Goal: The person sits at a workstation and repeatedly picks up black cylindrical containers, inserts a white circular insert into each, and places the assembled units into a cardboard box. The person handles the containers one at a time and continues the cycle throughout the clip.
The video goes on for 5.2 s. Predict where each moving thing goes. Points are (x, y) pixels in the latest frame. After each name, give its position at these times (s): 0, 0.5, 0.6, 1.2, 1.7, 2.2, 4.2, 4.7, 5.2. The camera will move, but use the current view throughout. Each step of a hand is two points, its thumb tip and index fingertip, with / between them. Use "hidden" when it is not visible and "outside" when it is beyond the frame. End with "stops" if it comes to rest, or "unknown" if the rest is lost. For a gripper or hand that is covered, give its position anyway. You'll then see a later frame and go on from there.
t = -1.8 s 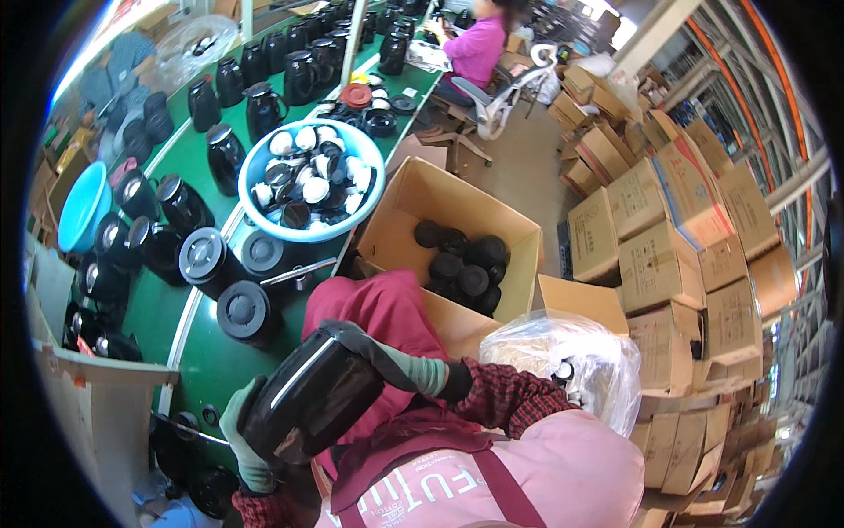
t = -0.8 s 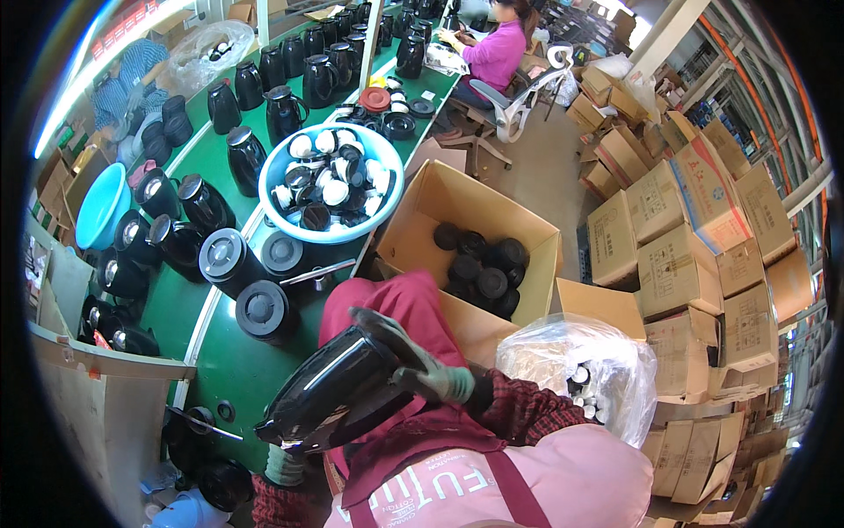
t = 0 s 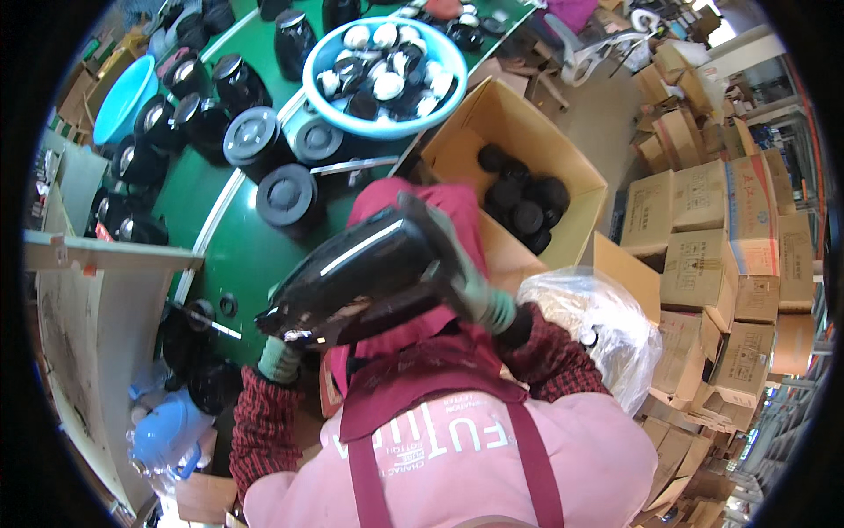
black thermos jug: (363, 277) (390, 279) (417, 266) (421, 290) (453, 253) (415, 262) (414, 290) stops
metal T-handle wrench: (355, 168) (355, 168) (355, 168) (355, 168) (355, 168) (354, 168) (380, 263) (393, 248) (411, 236)
left hand: (311, 336)/(301, 299) (349, 288)/(345, 225) (360, 298)/(345, 212) (424, 337)/(401, 294) (415, 334)/(394, 266) (428, 302)/(399, 240) (397, 263)/(374, 251) (393, 252)/(371, 238) (387, 255)/(403, 232)
right hand: (424, 266)/(410, 206) (424, 269)/(405, 241) (420, 286)/(413, 248) (416, 296)/(408, 263) (486, 219)/(466, 197) (375, 173)/(371, 153) (354, 220)/(359, 221) (376, 223)/(375, 218) (419, 250)/(426, 234)

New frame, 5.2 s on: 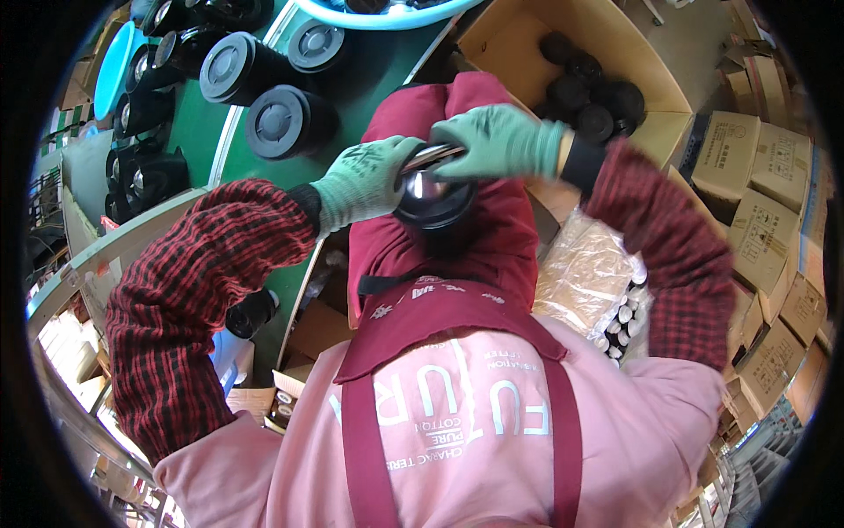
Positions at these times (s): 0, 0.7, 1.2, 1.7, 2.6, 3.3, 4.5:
black thermos jug: (437, 211) (437, 211) (437, 211) (386, 225) (343, 187) (302, 201) (310, 180)
metal T-handle wrench: (425, 161) (431, 189) (479, 104) (378, 70) (371, 72) stops
black and white stopper lid: hidden hidden hidden hidden outside (346, 256) (300, 170)
left hand: (400, 179)/(421, 150) (436, 173)/(456, 167) (431, 139)/(428, 86) (393, 277)/(344, 228) (345, 216)/(322, 194) (350, 297)/(298, 231) (315, 205)/(282, 162)
right hand: (437, 176)/(451, 151) (430, 222)/(446, 227) (488, 144)/(502, 144) (389, 82)/(396, 65) outside (350, 273)/(337, 235) (339, 215)/(338, 186)

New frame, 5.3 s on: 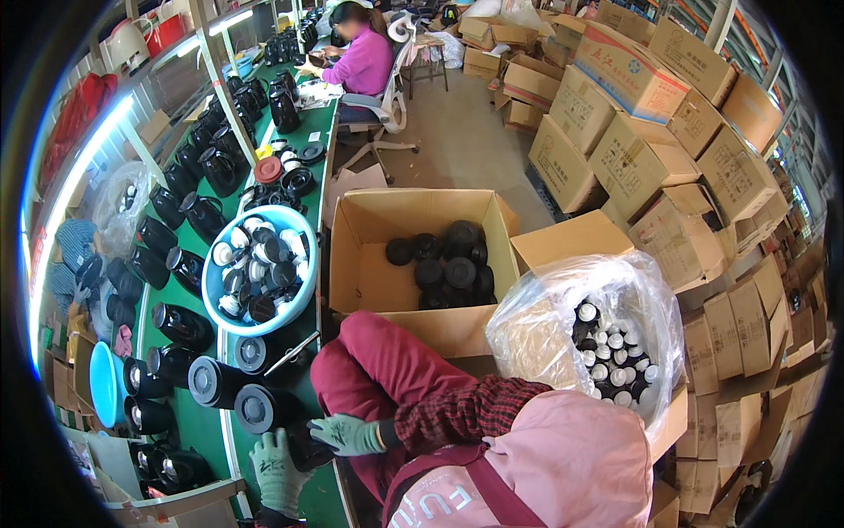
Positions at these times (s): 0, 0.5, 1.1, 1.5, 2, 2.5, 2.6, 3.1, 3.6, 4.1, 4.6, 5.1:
black thermos jug: (309, 444) (324, 460) (328, 464) (203, 433) (175, 399) stops
black thermos jug: (186, 470) (186, 470) (186, 470) (186, 470) (179, 464) (240, 473) (270, 483) (337, 435) (356, 454) (337, 479) (318, 496) (319, 476)
black and white stopper lid: (298, 442) (307, 464) (307, 467) (183, 432) (152, 396) stops
round black base cap: (256, 408) (256, 408) (256, 408) (256, 408) (256, 408) (256, 408) (256, 408) (256, 408) (256, 408) (256, 408) (254, 403) (301, 448)
left hand: (309, 469)/(282, 434) (343, 482)/(292, 454) (336, 487)/(300, 453) (203, 452)/(179, 414) (190, 445)/(171, 448) (251, 495)/(242, 474) (273, 512)/(273, 498) (331, 491)/(300, 462) (337, 462)/(308, 446) (327, 470)/(297, 460) (333, 494)/(306, 493) (345, 476)/(323, 460)
right hand: (334, 451)/(309, 432) (344, 448)/(325, 439) (328, 442)/(311, 440) (360, 440)/(345, 427) (367, 431)/(358, 426) (337, 463)/(307, 447) (329, 483)/(290, 472) (362, 422)/(345, 400) (371, 414)/(357, 406) (337, 427)/(323, 416) (271, 430)/(235, 392) (338, 475)/(280, 428)

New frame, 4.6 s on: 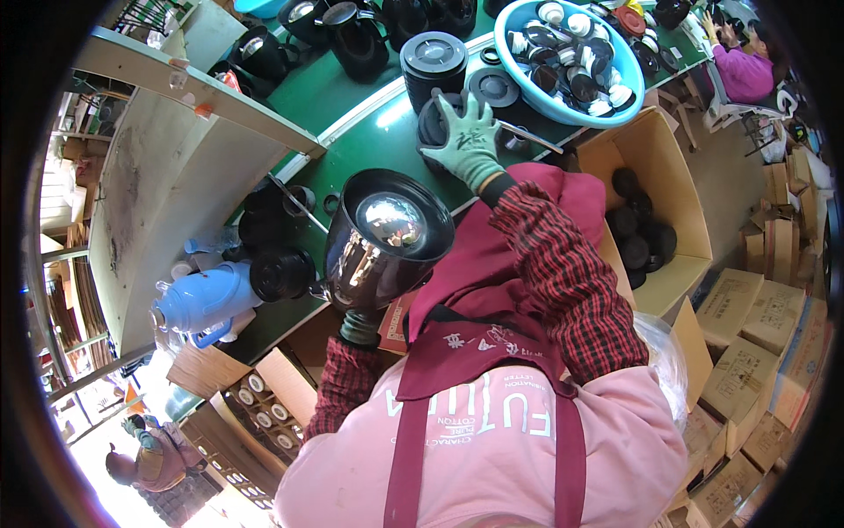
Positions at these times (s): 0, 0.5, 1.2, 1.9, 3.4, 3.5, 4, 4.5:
black thermos jug: (382, 242) (443, 243) (495, 275) (517, 265) (523, 256) (525, 253) (531, 225) (559, 239)
round black base cap: (446, 120) (502, 224) (547, 248) (587, 256) (608, 268) (606, 264) (618, 248) hidden
left hand: (401, 259)/(386, 233) (440, 263)/(450, 233) (434, 272)/(445, 228) (450, 249)/(456, 201) (453, 241)/(466, 226) (459, 237)/(468, 217) (452, 193)/(466, 188) (506, 240)/(518, 165)
right hand: (422, 153)/(439, 93) (487, 280)/(503, 184) (532, 215)/(494, 230) (584, 241)/(567, 207) (589, 274)/(604, 214) (594, 268)/(602, 218) (608, 245)/(617, 192) (555, 259)/(584, 218)

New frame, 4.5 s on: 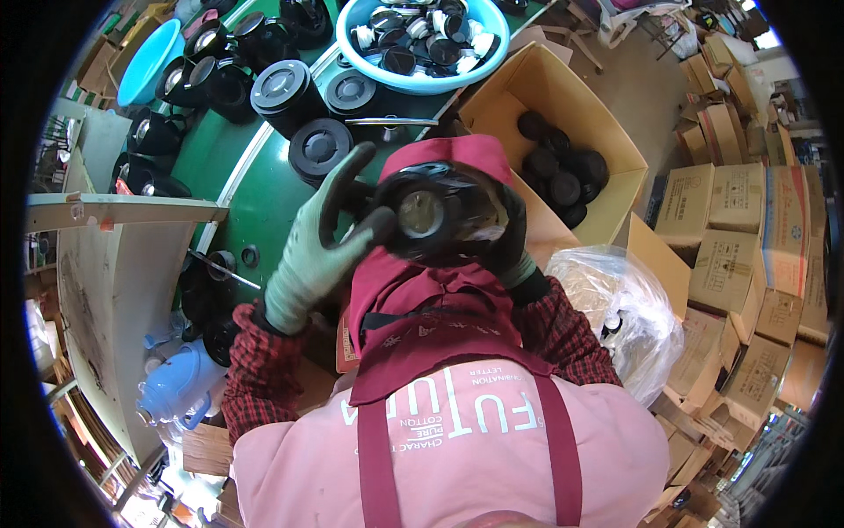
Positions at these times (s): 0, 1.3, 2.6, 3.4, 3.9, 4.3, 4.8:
black thermos jug: (442, 214) (454, 257) (458, 237) stops
metal T-handle wrench: (392, 124) (392, 124) (466, 193) (469, 203) (437, 207) (413, 222) (413, 208)
left hand: (379, 239)/(369, 161) (485, 298)/(398, 192) (443, 205)/(440, 181) (441, 212)/(449, 189) (447, 144)/(453, 119) (389, 203)/(392, 189) (411, 217)/(391, 201)
right hand: (458, 232)/(476, 180) (482, 250)/(466, 214) (471, 211)/(459, 188) (477, 176)/(462, 168) (396, 249)/(373, 248) (391, 175)/(399, 174) (381, 177)/(389, 173)

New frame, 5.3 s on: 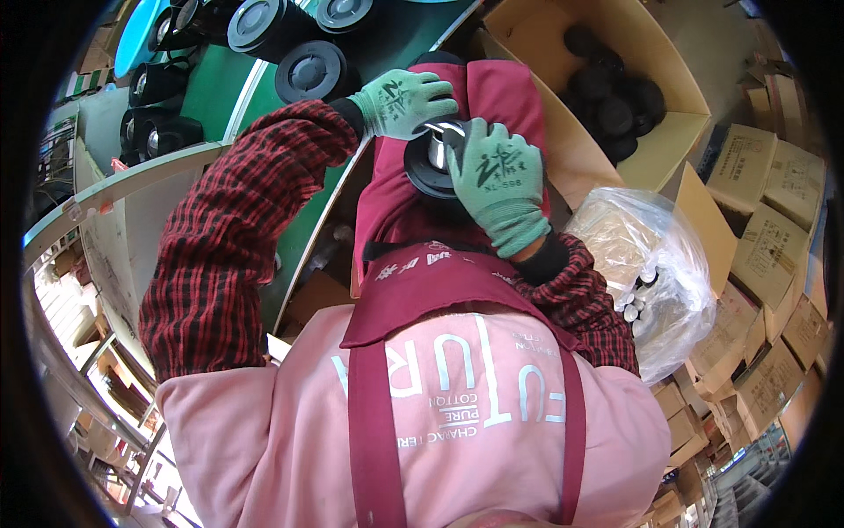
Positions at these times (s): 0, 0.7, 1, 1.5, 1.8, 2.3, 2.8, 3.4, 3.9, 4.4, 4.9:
black thermos jug: (438, 169) (355, 179) (316, 173) (297, 149) (297, 149) (297, 149) (297, 149) (304, 148) (301, 149) (298, 151) (294, 158)
metal T-handle wrench: (444, 133) (404, 38) (393, 43) stops
black and white stopper lid: hidden hidden hidden hidden outside (334, 152) (251, 175) (275, 152) (265, 154) (280, 150) (282, 155)
left hand: (428, 124)/(451, 109) (356, 217)/(333, 182) (279, 173)/(308, 149) (282, 174)/(292, 161) (293, 181)/(289, 177) (357, 191)/(285, 135) (286, 185)/(237, 152) (290, 172)/(262, 130) (277, 165)/(253, 110) (282, 173)/(271, 143) (283, 192)/(269, 141)
right hand: (445, 148)/(476, 142) (423, 41)/(417, 28) (381, 70)/(371, 38) (357, 24)/outside outside (332, 148)/(338, 119) (310, 167)/(315, 130) (325, 162)/(313, 135) (328, 168)/(314, 137) (323, 164)/(318, 143) (323, 156)/(312, 139)

